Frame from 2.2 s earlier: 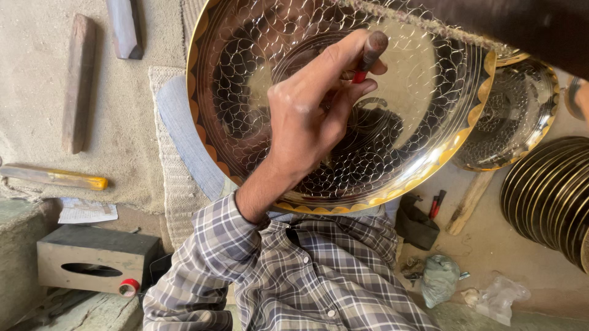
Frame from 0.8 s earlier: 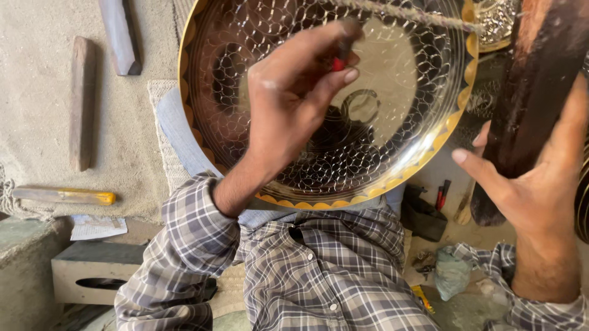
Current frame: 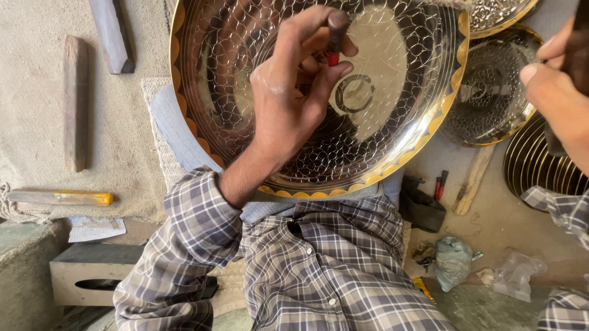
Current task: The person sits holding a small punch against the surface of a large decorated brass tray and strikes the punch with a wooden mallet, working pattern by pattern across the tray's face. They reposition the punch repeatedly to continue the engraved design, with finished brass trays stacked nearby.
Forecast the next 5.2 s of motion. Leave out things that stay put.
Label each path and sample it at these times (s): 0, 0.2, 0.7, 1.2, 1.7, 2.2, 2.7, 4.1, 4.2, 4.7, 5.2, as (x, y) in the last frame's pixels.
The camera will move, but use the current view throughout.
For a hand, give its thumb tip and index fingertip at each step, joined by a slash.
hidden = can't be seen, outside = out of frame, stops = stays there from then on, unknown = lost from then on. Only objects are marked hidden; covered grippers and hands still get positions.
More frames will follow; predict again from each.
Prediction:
small metal punch with red band: (334, 50) (349, 51) (379, 61) (364, 59) (362, 64) (380, 80) (383, 106) (377, 94) (377, 100) (375, 100) (372, 119)
dark wooden mallet: (577, 64) (525, 37) (484, 66) (550, 52) (580, 56) (529, 80) (447, 139) (439, 130) (468, 142) (438, 131) (461, 164)
left hand: (346, 59)/(330, 14) (356, 65)/(351, 19) (371, 83)/(404, 27) (363, 78)/(375, 21) (358, 82)/(374, 29) (361, 90)/(408, 57) (363, 106)/(417, 93) (361, 107)/(406, 80) (363, 109)/(409, 87) (360, 112)/(409, 90) (350, 126)/(401, 117)
right hand: (518, 85)/(538, 16) (516, 84)/(513, 19) (481, 121)/(553, 54) (493, 98)/(578, 22) (504, 97)/(524, 88) (461, 140)/(503, 86) (424, 172)/(479, 141) (427, 174)/(480, 137) (419, 176)/(484, 144) (419, 176)/(478, 138) (408, 183)/(472, 161)

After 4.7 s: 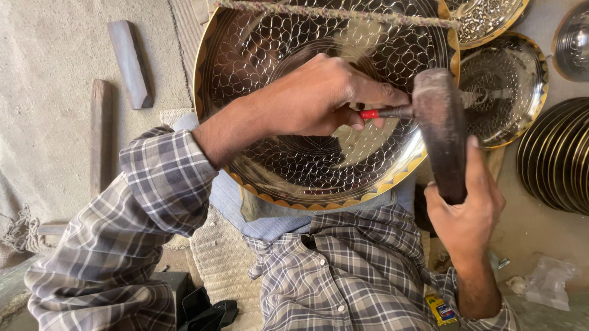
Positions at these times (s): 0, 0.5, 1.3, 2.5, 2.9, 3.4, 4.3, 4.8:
small metal punch with red band: (379, 113) (378, 132) (383, 93) (330, 68) (345, 75) (315, 82) (369, 84) (366, 79)
dark wooden mallet: (445, 138) (473, 168) (476, 145) (502, 14) (439, 53) (423, 41) (528, 59) (479, 89)
left hand: (366, 126)/(411, 101) (357, 140)/(407, 128) (369, 103)/(417, 79) (338, 77)/(326, 39) (346, 87)/(346, 46) (330, 88)/(304, 59) (365, 99)/(383, 58) (364, 90)/(381, 61)
right hand: (432, 184)/(486, 141) (421, 193)/(483, 165) (438, 183)/(508, 155) (503, 60)/outside (511, 83)/(492, 16) (497, 64)/(463, 13) (500, 123)/(506, 77) (470, 136)/(513, 86)

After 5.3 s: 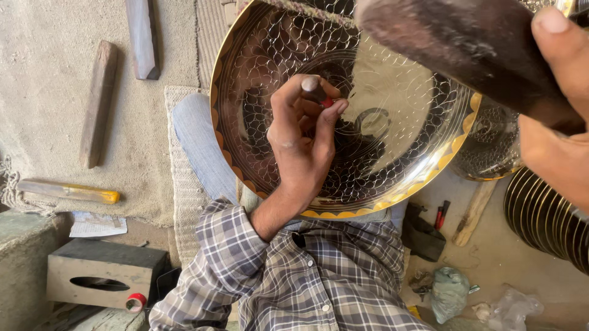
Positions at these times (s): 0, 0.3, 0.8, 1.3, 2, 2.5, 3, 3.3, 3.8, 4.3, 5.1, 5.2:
small metal punch with red band: (322, 98) (325, 101) (317, 101) (339, 93) (395, 110) (348, 85) (345, 91) (338, 89) (350, 92) (389, 124) (374, 95) (374, 100)
dark wooden mallet: (479, 51) (491, 46) (429, 46) (445, 69) (506, 116) (478, 110) (488, 63) (444, 69) (448, 81) (521, 156) (532, 176) (542, 163)
left hand: (339, 101)/(311, 77) (338, 103)/(316, 84) (335, 101)/(303, 91) (349, 94)/(333, 65) (376, 114)/(419, 97) (351, 97)/(354, 57) (347, 97)/(353, 71) (344, 94)/(336, 63) (353, 92)/(357, 66) (375, 129)/(424, 120) (367, 111)/(400, 78) (365, 114)/(395, 84)
right hand: (520, 103)/(528, 38) (507, 102)/(507, 28) (490, 95)/(479, 19) (497, 102)/(493, 21) (471, 159)/(537, 113) (487, 155)/(519, 112) (514, 123)/(500, 56) (521, 112)/(484, 48) (508, 126)/(514, 54) (448, 178)/(504, 147) (472, 181)/(543, 153) (476, 173)/(537, 139)

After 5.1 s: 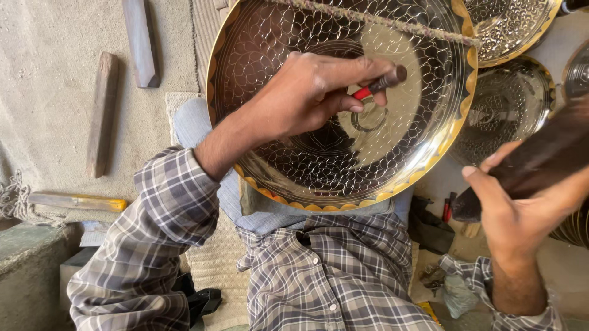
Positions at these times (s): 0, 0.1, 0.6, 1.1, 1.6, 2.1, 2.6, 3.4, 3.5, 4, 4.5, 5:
small metal punch with red band: (371, 89) (371, 93) (343, 83) (348, 83) (383, 112) (379, 101) (382, 122) (382, 125) (382, 115) (360, 80) (386, 101) (387, 114)
dark wooden mallet: (538, 161) (547, 147) (452, 70) (573, 57) (450, 142) (468, 156) (465, 164) (477, 166) (505, 153) (460, 68) (484, 122) (467, 146)
left hand: (365, 106)/(396, 70) (363, 108)/(391, 76) (345, 94)/(351, 61) (350, 90)/(354, 59) (367, 119)/(411, 103) (364, 113)/(405, 85) (367, 129)/(408, 120) (365, 130)/(411, 126) (365, 121)/(409, 110) (349, 96)/(369, 57) (374, 106)/(411, 85) (366, 118)/(418, 105)
right hand: (477, 170)/(548, 137) (481, 162)/(540, 123) (503, 122)/(500, 50) (505, 118)/(508, 46) (443, 183)/(488, 148) (446, 188)/(502, 170) (437, 190)/(484, 167) (447, 190)/(518, 174) (446, 181)/(503, 155) (491, 126)/(505, 49) (462, 166)/(515, 122) (455, 179)/(523, 152)

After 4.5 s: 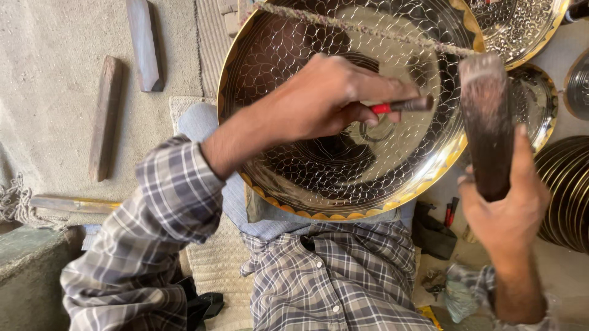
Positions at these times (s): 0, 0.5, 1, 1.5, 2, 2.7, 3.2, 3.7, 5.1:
small metal punch with red band: (391, 108) (392, 121) (350, 82) (330, 81) (344, 76) (394, 101) (393, 102) (389, 94) (323, 99)
dark wooden mallet: (488, 129) (471, 152) (501, 58) (444, 23) (455, 35) (555, 167) (521, 103) (561, 145) (493, 174)
left hand: (379, 112)/(417, 92) (371, 124)/(424, 113) (351, 92)/(357, 62) (343, 90)/(323, 57) (354, 89)/(344, 56) (382, 114)/(413, 98) (376, 105)/(411, 88) (379, 109)/(413, 72) (333, 114)/(332, 82)
right hand: (466, 172)/(519, 130) (458, 185)/(527, 159) (513, 118)/(517, 39) (505, 79)/(450, 12) (556, 83)/(493, 23) (502, 170)/(523, 164) (485, 160)/(536, 114) (507, 146)/(529, 139) (415, 190)/(444, 174)

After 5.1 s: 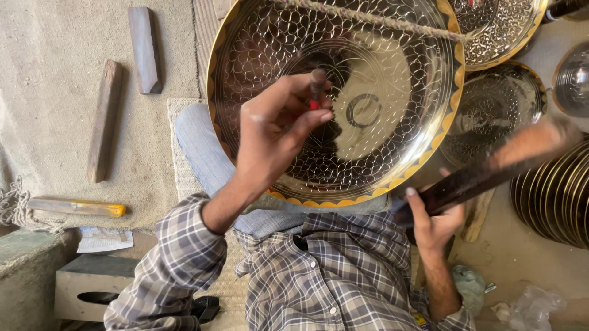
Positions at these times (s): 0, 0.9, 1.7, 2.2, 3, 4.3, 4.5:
small metal punch with red band: (316, 97) (366, 90) (388, 104) (387, 108) (376, 103) (393, 149) (389, 160)
dark wooden mallet: (488, 172) (564, 139) (521, 94) (485, 108) (558, 166) (446, 182) (435, 190)
left hand: (326, 112)/(324, 80) (369, 105)/(376, 62) (381, 118)/(408, 78) (381, 119)/(405, 84) (374, 120)/(386, 73) (378, 157)/(428, 150) (370, 164)/(417, 167)
right hand: (412, 190)/(440, 174) (515, 144)/(524, 151) (493, 160)/(544, 90) (487, 154)/(556, 94) (529, 153)/(548, 152) (426, 207)/(494, 190) (418, 207)/(477, 198)

